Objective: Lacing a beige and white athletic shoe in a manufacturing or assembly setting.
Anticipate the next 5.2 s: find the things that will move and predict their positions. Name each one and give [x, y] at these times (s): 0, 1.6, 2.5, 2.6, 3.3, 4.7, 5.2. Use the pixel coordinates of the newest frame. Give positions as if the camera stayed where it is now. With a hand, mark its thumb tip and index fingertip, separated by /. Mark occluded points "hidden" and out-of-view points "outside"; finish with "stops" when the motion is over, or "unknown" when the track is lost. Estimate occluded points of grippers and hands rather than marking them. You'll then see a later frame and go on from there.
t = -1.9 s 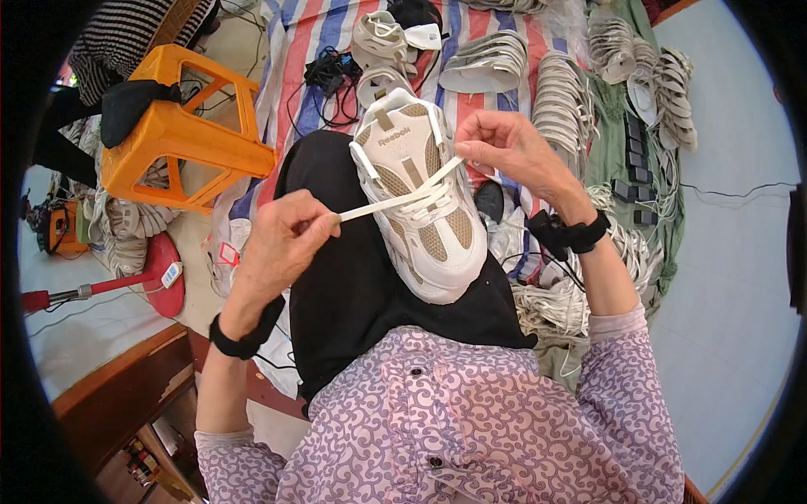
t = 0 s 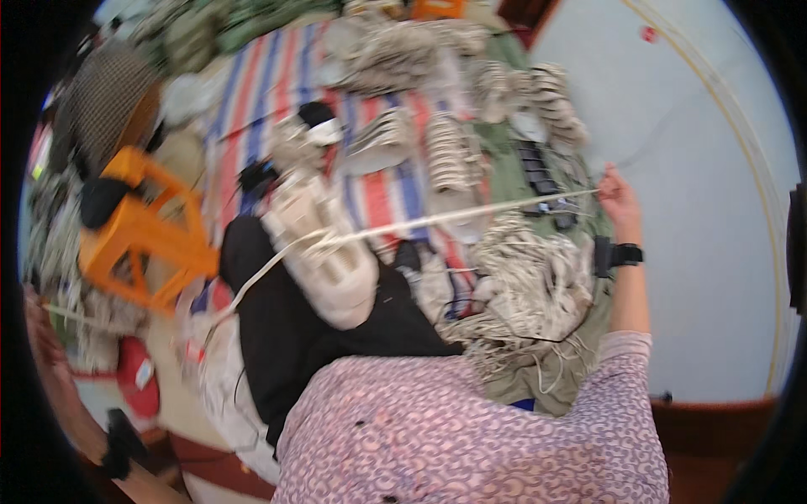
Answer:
flat off-white shoelace: [340, 239] [330, 242] [314, 264] [314, 263] [348, 245] [311, 244] [335, 247]
left hand: [52, 312]/[54, 288] [296, 243]/[291, 251] [300, 253]/[300, 260] [295, 248]/[296, 253] [328, 218]/[332, 213] [183, 255]/[185, 253] [89, 354]/[90, 356]
right hand: [604, 171]/[603, 165] [352, 211]/[358, 217] [315, 243]/[309, 237] [319, 241]/[312, 234] [355, 218]/[357, 219] [342, 226]/[340, 222] [346, 218]/[345, 215]

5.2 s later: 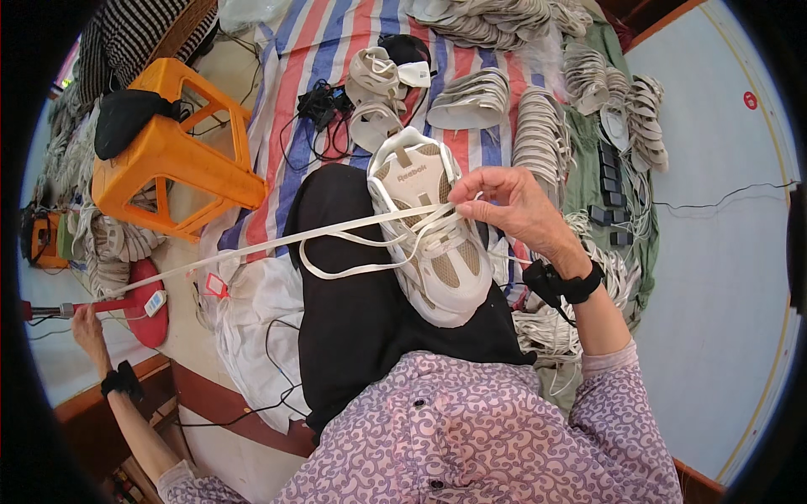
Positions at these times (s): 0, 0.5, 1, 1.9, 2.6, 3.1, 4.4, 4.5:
left hand: [90, 305]/[91, 306] [210, 242]/[216, 225] [388, 252]/[389, 276] [396, 255]/[400, 270] [400, 232]/[406, 255] [413, 239]/[418, 248] [391, 221]/[388, 211] [391, 221]/[387, 212]
right hand: [458, 211]/[453, 204] [458, 207]/[461, 201] [451, 188]/[449, 189] [558, 110]/[566, 118] [581, 111]/[581, 113] [591, 107]/[591, 110] [451, 222]/[451, 205] [450, 218]/[452, 203]

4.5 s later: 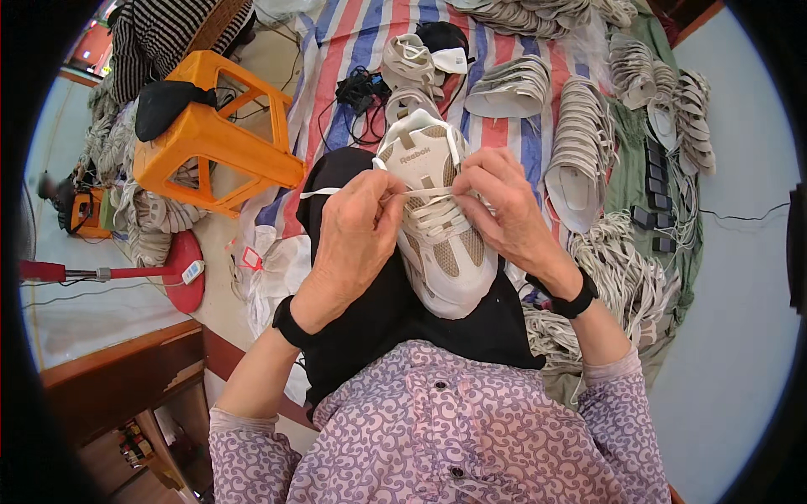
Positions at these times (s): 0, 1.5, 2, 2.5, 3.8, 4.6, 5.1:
beige and white athletic shoe: [436, 217] [442, 220] [466, 199] [431, 216] stops
flat off-white shoelace: [432, 202] [438, 205] [456, 189] [426, 201] [438, 207] [426, 219] [429, 211]
left hand: [400, 203]/[395, 193] [126, 321]/[127, 322] [107, 357]/[108, 350] [128, 247]/[138, 236] [399, 206]/[388, 209] [392, 213]/[392, 226] [375, 202]/[378, 198]
right hand: [463, 203]/[464, 188] [614, 167]/[606, 156] unknown

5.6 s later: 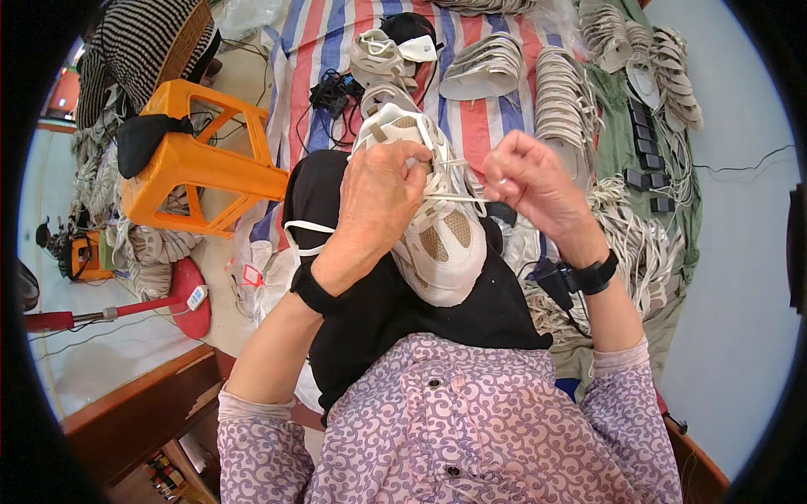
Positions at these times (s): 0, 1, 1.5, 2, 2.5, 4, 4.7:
flat off-white shoelace: [438, 195] [431, 181] [398, 194] [401, 187] [407, 182] [416, 180] [405, 183]
left hand: [414, 165]/[420, 153] [400, 163]/[405, 156] [221, 208]/[222, 207] [217, 209]/[219, 206] [121, 286]/[122, 286] [368, 188]/[373, 164] [379, 167]/[367, 164]
right hand: [505, 158]/[504, 159] [490, 98]/[487, 99] [437, 187]/[433, 178] [432, 160]/[436, 161] [438, 165]/[431, 157] unknown

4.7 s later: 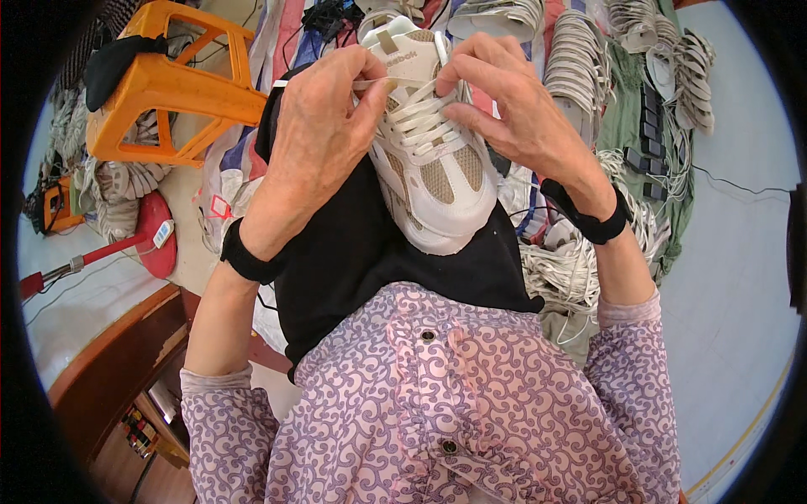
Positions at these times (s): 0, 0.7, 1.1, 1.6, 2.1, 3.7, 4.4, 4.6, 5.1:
flat off-white shoelace: [415, 108] [410, 109] [407, 109] [426, 107] [441, 104] [411, 116] [363, 117] [347, 133] [354, 120]
left hand: [386, 85]/[372, 79] [364, 96]/[349, 97] [345, 111]/[331, 118] [396, 78]/[397, 73] [434, 98]/[424, 96] [97, 294]/[96, 282] [215, 166]/[231, 158] [317, 135]/[339, 143] [319, 126]/[339, 134]
right hand: [455, 112]/[454, 92] [452, 104]/[453, 90] [445, 98]/[442, 78] [672, 39]/outside [729, 183]/[726, 168] [440, 86]/[425, 77] [405, 124]/[397, 112] [380, 150]/[370, 132] [395, 133]/[382, 117]

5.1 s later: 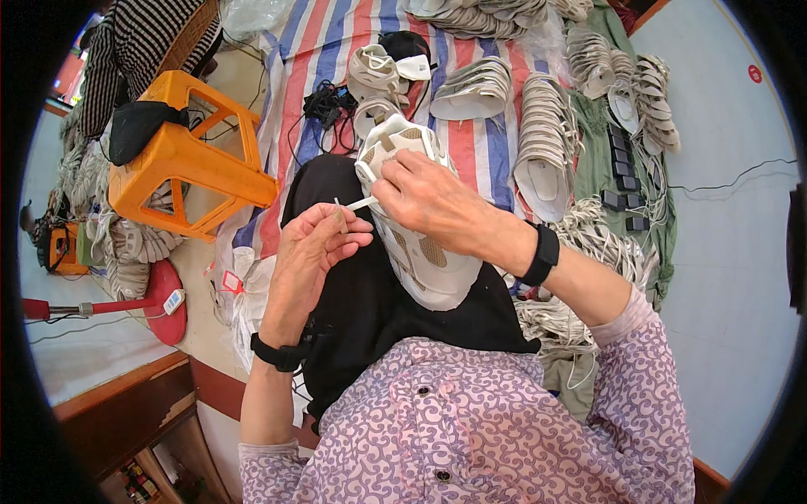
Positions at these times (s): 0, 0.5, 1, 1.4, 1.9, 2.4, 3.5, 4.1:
flat off-white shoelace: [364, 203] [412, 193] [405, 197] [409, 200] [415, 207] [419, 203] [429, 200] [406, 202]
left hand: [336, 208]/[352, 215] [350, 208]/[364, 221] [287, 216]/[300, 215] [370, 195]/[374, 197] [391, 195]/[390, 205] [393, 189]/[389, 197] [390, 186]/[382, 191] [376, 185]/[389, 196]
right hand: [397, 212]/[387, 200] [358, 326]/[336, 304] [350, 342]/[337, 320] [319, 431]/[310, 411] outside/[382, 488] [343, 487]/[354, 470] [342, 445]/[354, 427] [422, 271]/[418, 262]

